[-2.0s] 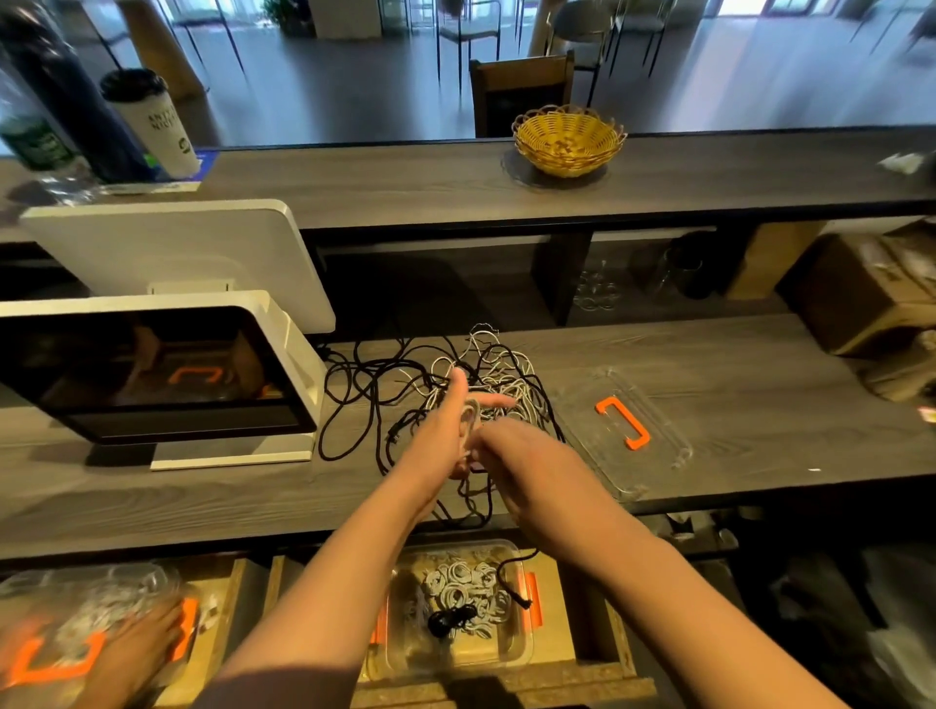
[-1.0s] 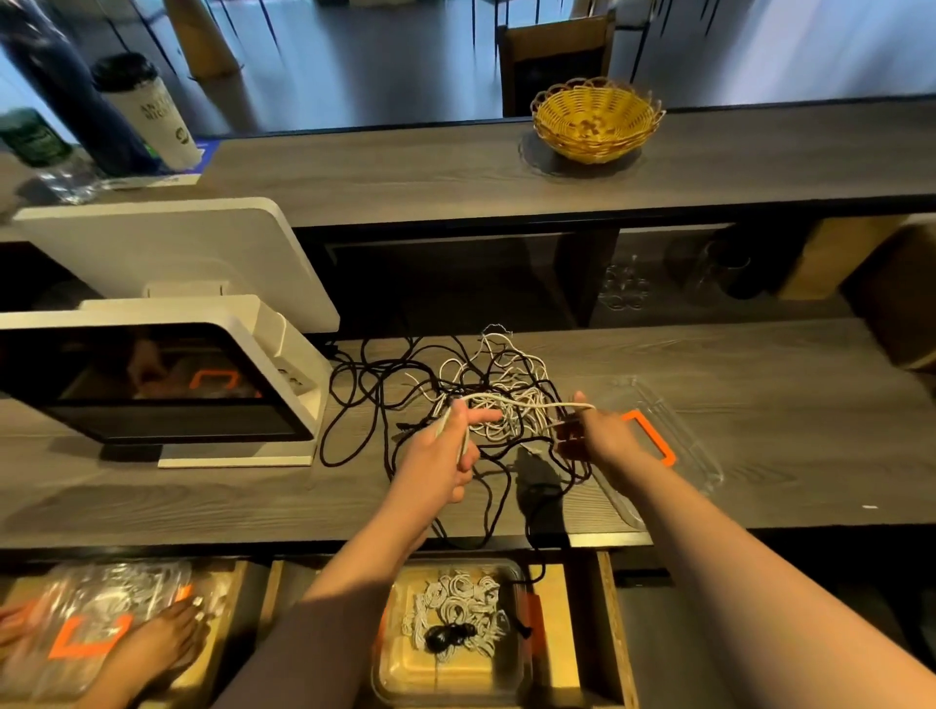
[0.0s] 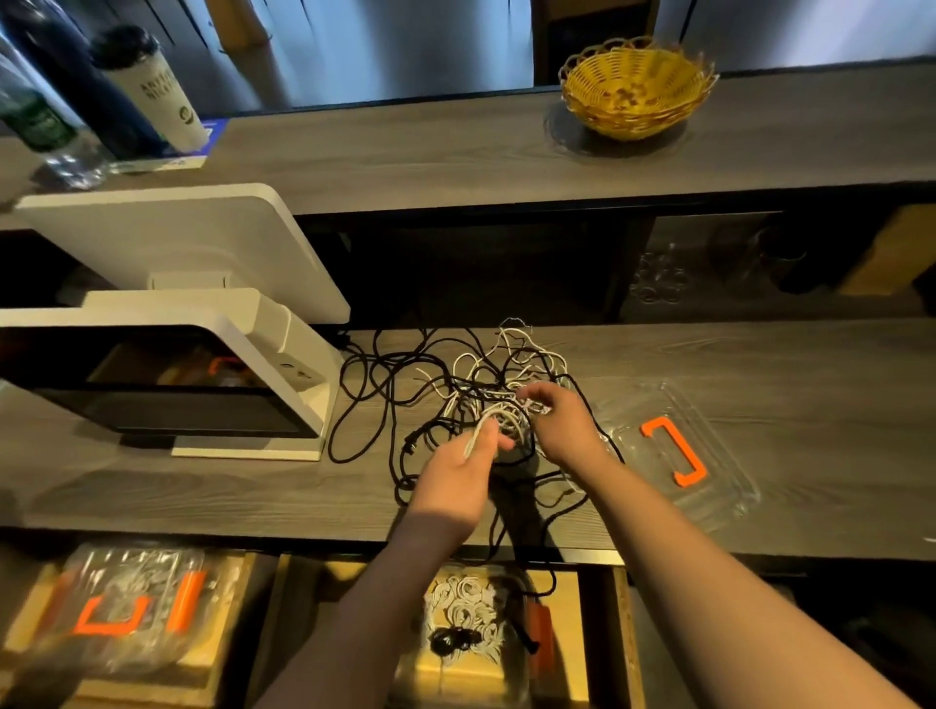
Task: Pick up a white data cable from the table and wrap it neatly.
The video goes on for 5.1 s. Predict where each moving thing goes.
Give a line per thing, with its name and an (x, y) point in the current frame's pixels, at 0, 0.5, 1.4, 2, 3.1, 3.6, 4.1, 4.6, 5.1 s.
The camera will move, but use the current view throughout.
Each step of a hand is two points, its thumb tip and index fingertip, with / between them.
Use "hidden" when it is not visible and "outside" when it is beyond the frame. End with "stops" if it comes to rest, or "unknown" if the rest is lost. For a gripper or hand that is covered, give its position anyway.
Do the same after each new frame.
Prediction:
white data cable: (494, 418) (463, 405) (401, 547) (430, 586) (446, 549) (518, 575) (534, 559) (575, 517) (577, 517)
left hand: (492, 414)/(522, 440) (447, 395)/(496, 389) (346, 425)/(400, 403) (453, 503)/(512, 591) (423, 485)/(486, 479) (530, 527)/(513, 568) (539, 491)/(532, 558) (523, 436)/(525, 508) (532, 450)/(539, 498)
right hand: (543, 421)/(518, 398) (527, 367)/(520, 394) (415, 589)/(424, 602) (434, 542)/(470, 533) (410, 601)/(399, 632) (490, 624)/(509, 646) (577, 538)/(574, 555) (571, 613)/(560, 578) (585, 621)/(549, 577)

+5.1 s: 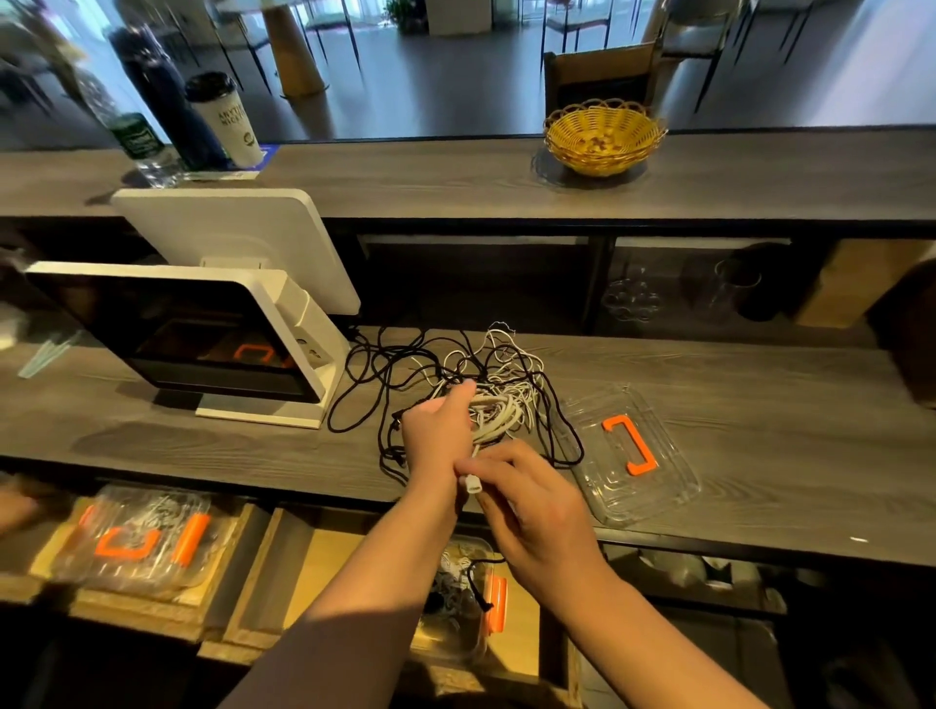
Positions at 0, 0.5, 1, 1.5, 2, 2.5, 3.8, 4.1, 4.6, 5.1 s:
white data cable: (493, 424) (508, 443) (496, 485) (473, 477) (481, 480) (484, 466) (499, 450) (498, 456) (494, 487) (464, 488)
left hand: (472, 385)/(471, 416) (487, 396)/(506, 449) (492, 439)/(491, 480) (479, 461)/(488, 505) (487, 482)/(489, 482) (494, 468)/(489, 458) (480, 442)/(483, 431) (488, 436)/(473, 468) (489, 476)/(489, 516) (446, 470)/(435, 517)
right hand: (482, 483)/(461, 453) (505, 411)/(506, 418) (474, 460)/(471, 477) (490, 440)/(486, 442) (497, 447)/(492, 472) (496, 447)/(482, 458) (510, 446)/(487, 449) (513, 452)/(495, 453) (508, 479)/(497, 474) (474, 481)/(453, 481)

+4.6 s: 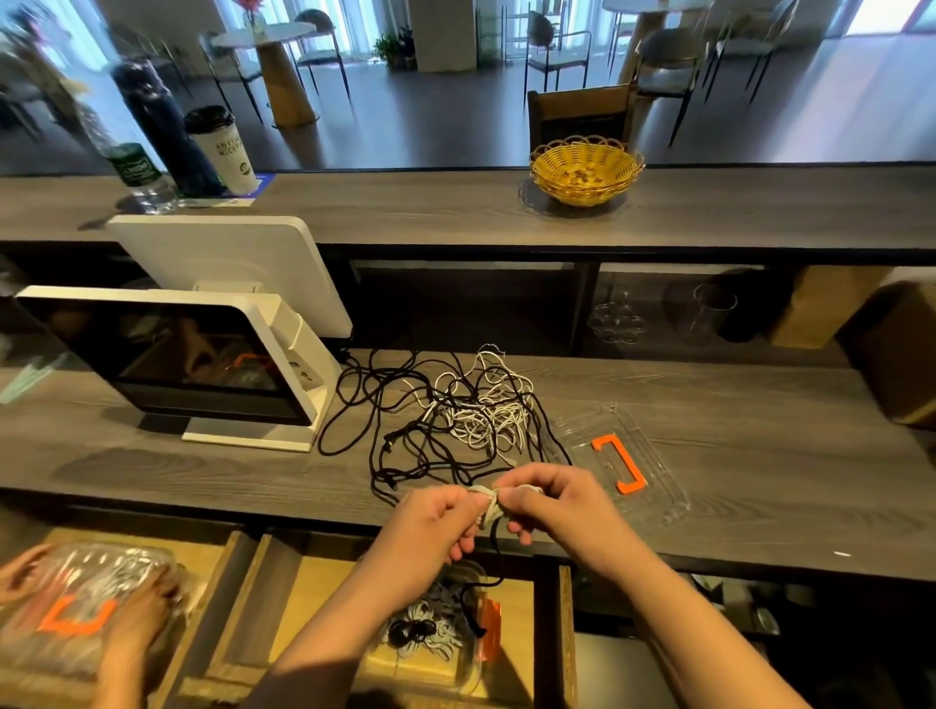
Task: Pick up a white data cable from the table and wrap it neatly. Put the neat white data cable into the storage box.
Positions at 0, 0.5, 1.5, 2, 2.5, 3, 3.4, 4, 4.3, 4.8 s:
white data cable: (488, 506) (460, 507) hidden hidden hidden hidden hidden hidden hidden hidden
white data cable: hidden hidden (467, 415) (490, 400) (485, 370) (482, 328) (441, 326) (453, 386) (455, 370) (441, 394)
left hand: (484, 495)/(485, 535) (442, 490)/(432, 537) (399, 500)/(406, 496) (487, 407)/(495, 406) (482, 382)/(488, 358) (469, 343)/(476, 353) (422, 318)/(422, 323) (453, 348)/(428, 382) (398, 341)/(410, 374) (420, 382)/(432, 393)
right hand: (502, 498)/(491, 493) (470, 499)/(449, 501) (474, 467)/(464, 470) (500, 445)/(499, 425) (497, 358)/(494, 360) (510, 282)/(502, 284) (535, 337)/(529, 343) (490, 349)/(485, 362) (523, 374)/(520, 389) (444, 386)/(425, 390)

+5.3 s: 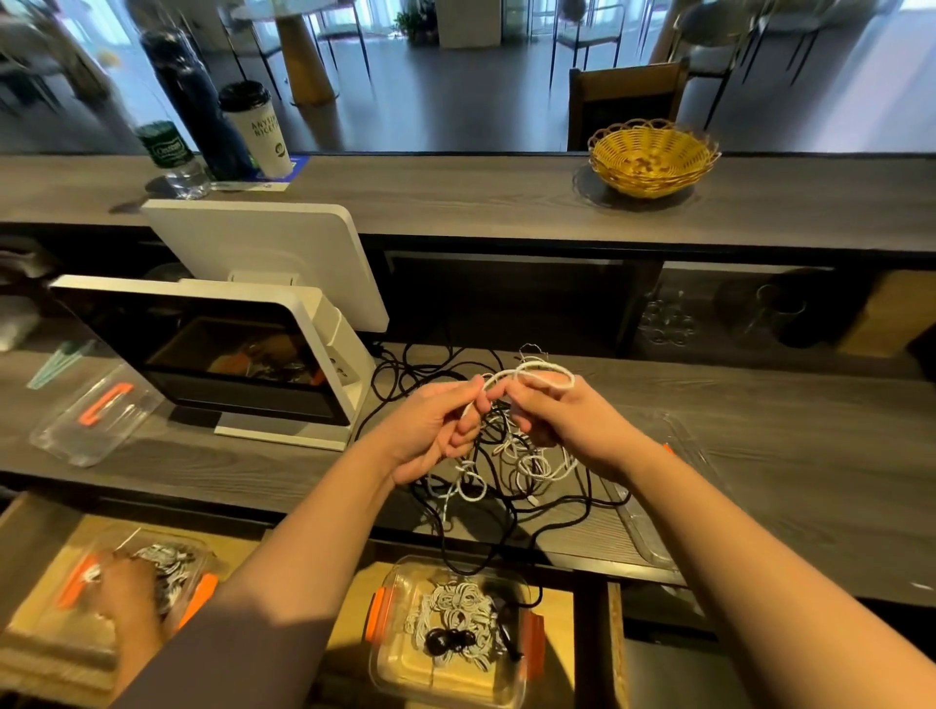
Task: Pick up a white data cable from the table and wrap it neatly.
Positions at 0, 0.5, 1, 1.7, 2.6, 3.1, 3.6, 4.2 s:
white data cable: (505, 398) (486, 416) (512, 408) (488, 424) (478, 439) (497, 479) (493, 460) (510, 474)
left hand: (485, 382)/(491, 407) (500, 399)/(508, 397) (506, 385)/(528, 421) (442, 367)/(455, 373) (417, 418)/(422, 466) (490, 425)/(501, 445) (463, 428)/(460, 473) (484, 429)/(472, 453)
right hand: (508, 383)/(485, 395) (529, 372)/(505, 375) (542, 371)/(528, 378) (555, 372)/(544, 379) (541, 373)/(527, 391) (492, 415)/(481, 385) (517, 407)/(538, 439) (536, 414)/(536, 423)

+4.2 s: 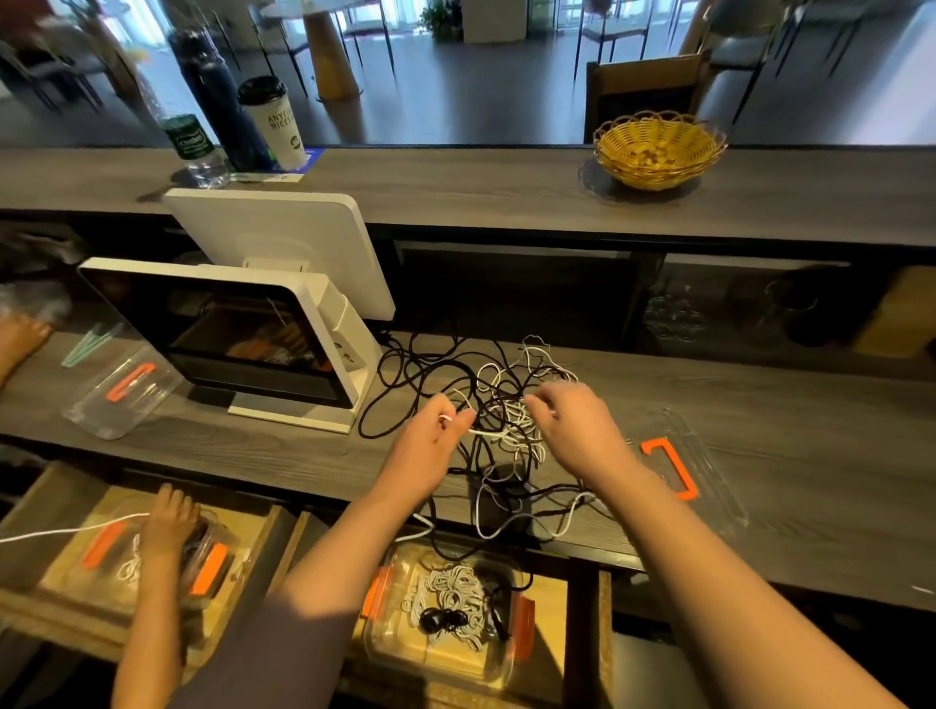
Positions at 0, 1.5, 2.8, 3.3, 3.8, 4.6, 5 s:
white data cable: (494, 453) (499, 511) (435, 501) (421, 476) (395, 490) (415, 479) (377, 452)
left hand: (472, 410)/(460, 433) (461, 450)/(475, 480) (448, 457)/(487, 501) (407, 430)/(460, 444) (383, 379)/(436, 388) (429, 480)/(472, 512) (354, 394)/(414, 389)
right hand: (522, 397)/(524, 407) (511, 498)/(499, 525) (432, 464)/(446, 468) (452, 472)/(457, 492) (395, 506)/(402, 533) (467, 443)/(475, 448) (421, 492)/(418, 512)

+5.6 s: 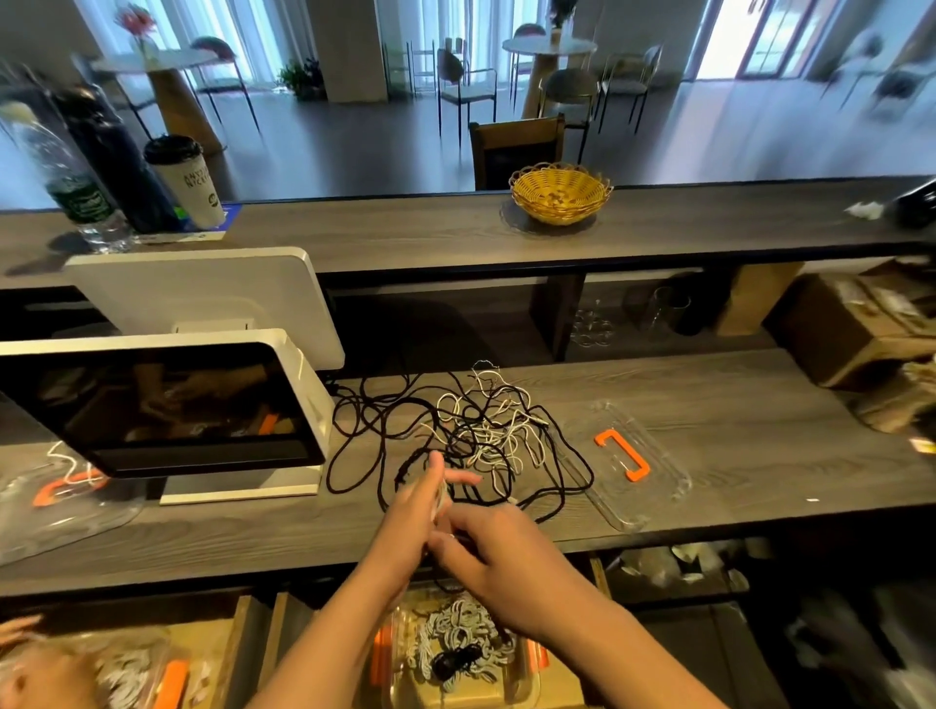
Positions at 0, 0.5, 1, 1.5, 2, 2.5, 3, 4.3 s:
white data cable: (440, 500) (477, 554) (441, 532) (408, 474) (415, 490) (463, 531) (454, 491) (484, 513)
left hand: (441, 449)/(489, 480) (485, 479)/(519, 583) (457, 478)/(492, 492) (369, 431)/(415, 407) (426, 440)/(461, 448) (474, 455)/(516, 530) (453, 446)/(491, 447) (518, 508)/(519, 530)
right hand: (423, 538)/(431, 556) (467, 510)/(505, 505) (498, 491)/(522, 521) (481, 519)/(485, 552) (434, 550)/(436, 576) (468, 494)/(492, 491) (511, 468)/(512, 488) (478, 511)/(497, 503)

